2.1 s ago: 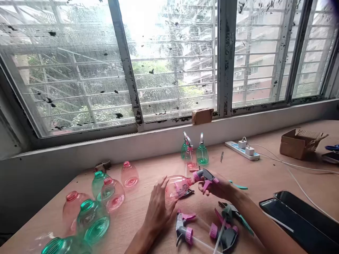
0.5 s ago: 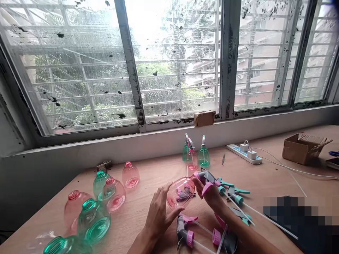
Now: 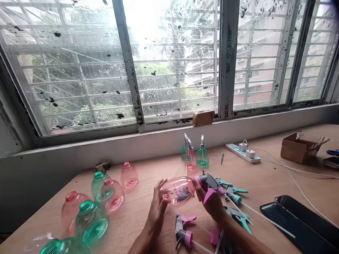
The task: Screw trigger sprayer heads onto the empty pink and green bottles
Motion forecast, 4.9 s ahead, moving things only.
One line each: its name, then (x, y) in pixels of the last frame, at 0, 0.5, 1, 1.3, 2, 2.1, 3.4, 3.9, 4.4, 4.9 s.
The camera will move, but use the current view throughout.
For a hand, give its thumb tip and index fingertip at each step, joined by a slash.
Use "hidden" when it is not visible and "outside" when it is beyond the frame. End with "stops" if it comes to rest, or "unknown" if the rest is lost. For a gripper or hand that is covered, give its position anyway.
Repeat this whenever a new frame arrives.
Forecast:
pink plastic bottle: (179, 190) (183, 190) (183, 188) (184, 190) (184, 188) (184, 189) (185, 190) (186, 190) (187, 191) (186, 193)
pink and grey trigger sprayer: (210, 183) (211, 180) (211, 177) (212, 176) (214, 175) (214, 175) hidden (214, 174) stops
left hand: (167, 202)/(165, 181) (177, 203)/(169, 183) (170, 198)/(172, 181) (182, 208)/(172, 184) (176, 204)/(168, 182) (174, 202)/(171, 183) (183, 210)/(172, 184) (182, 209)/(172, 184) (183, 209)/(176, 186) (181, 209)/(175, 185)

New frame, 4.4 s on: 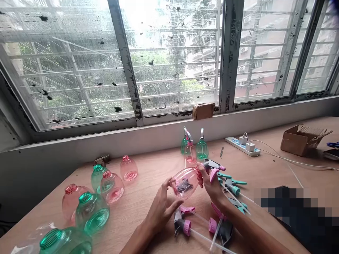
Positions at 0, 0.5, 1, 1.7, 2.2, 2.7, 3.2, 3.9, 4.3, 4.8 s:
left hand: (181, 200)/(174, 178) (179, 200)/(173, 178) (184, 209)/(171, 175) (180, 201)/(175, 178) (181, 203)/(172, 177) (176, 195)/(172, 176) (176, 196)/(172, 176) (183, 202)/(172, 177) (182, 203)/(174, 178) (175, 196)/(173, 177)

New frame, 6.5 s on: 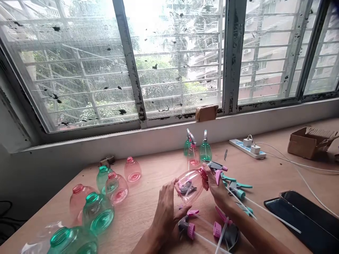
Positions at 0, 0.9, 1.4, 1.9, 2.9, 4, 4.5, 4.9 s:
pink plastic bottle: (190, 186) (207, 158) stops
pink plastic bottle: (117, 189) (117, 189) (117, 189) (117, 189) (167, 176) (177, 186) stops
pink and grey trigger sprayer: (187, 188) (187, 188) (187, 188) (187, 188) (187, 188) (220, 168) (223, 165) (230, 163)
left hand: (189, 204)/(178, 179) (180, 194)/(177, 179) (182, 196)/(181, 182) (158, 186)/(159, 175) (167, 190)/(158, 177) (179, 195)/(173, 175) stops

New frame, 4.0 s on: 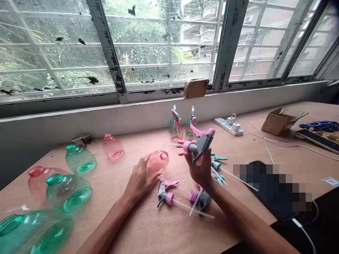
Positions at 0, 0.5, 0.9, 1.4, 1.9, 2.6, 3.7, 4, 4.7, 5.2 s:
pink and grey trigger sprayer: (200, 145) (203, 142) (211, 139) (178, 149) (180, 143) (179, 145) (181, 152) (178, 158) (177, 162) (177, 165)
left hand: (159, 172)/(153, 153) (160, 171)/(153, 152) (160, 172)/(153, 153) (163, 176)/(156, 154) (162, 175)/(154, 154) (152, 171)/(152, 156) (160, 177)/(151, 157) (153, 173)/(148, 155) (148, 175)/(150, 155) (147, 176)/(150, 156)
right hand: (183, 155)/(191, 146) (187, 153)/(193, 144) (196, 149)/(201, 143) (172, 160)/(173, 154) (175, 156)/(174, 153) (174, 156)/(174, 155) (178, 150)/(177, 146) (171, 160)/(173, 147) (169, 166)/(171, 154) (170, 162)/(171, 157)

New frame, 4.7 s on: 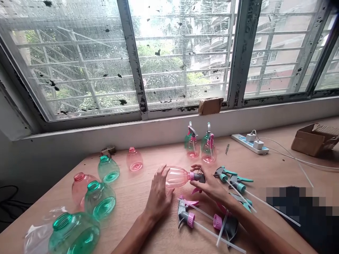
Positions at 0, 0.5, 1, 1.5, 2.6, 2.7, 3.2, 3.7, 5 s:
pink plastic bottle: (176, 177) (175, 178) (175, 179) (176, 179) (179, 183) (178, 183) (179, 182) (179, 178) (197, 158)
pink and grey trigger sprayer: (198, 178) (199, 180) (197, 180) (199, 184) (203, 167) (203, 166) (204, 166) (198, 166) (198, 141)
left hand: (169, 189)/(171, 168) (168, 190)/(171, 169) (167, 190)/(172, 170) (169, 191)/(172, 169) (176, 188)/(169, 173) (178, 192)/(169, 172) (182, 197)/(170, 172) (181, 190)/(171, 169) (175, 191)/(176, 183)
right hand: (190, 181)/(191, 169) (191, 177)/(191, 172) (189, 184)/(189, 180) (194, 174)/(189, 178) (194, 174)/(194, 171) (194, 173)/(195, 173) (195, 171)/(198, 177) (194, 172)/(198, 163) (200, 173)/(198, 167)

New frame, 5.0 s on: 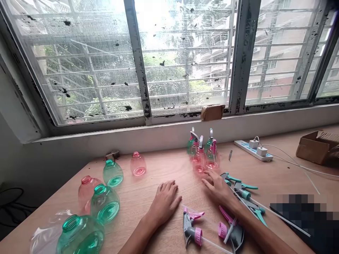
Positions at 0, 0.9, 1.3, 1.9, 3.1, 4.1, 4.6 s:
pink plastic bottle: (138, 164) (161, 169) (176, 175) (173, 174) (167, 170) (182, 179) (184, 178)
pink and grey trigger sprayer: (233, 234) (233, 234) (222, 211) (209, 186) (216, 175) (204, 183) (206, 182)
left hand: (179, 196)/(180, 189) (165, 175)/(157, 165) (180, 185)/(172, 174) (176, 182)/(168, 174) (163, 179)/(160, 163) (175, 188)/(178, 169) (183, 191)/(175, 167)
right hand: (204, 179)/(202, 173) (195, 226)/(199, 216) (196, 196)/(200, 201) (209, 169)/(208, 164) (212, 175)/(207, 171) (195, 186)/(195, 181) (198, 185)/(198, 182)

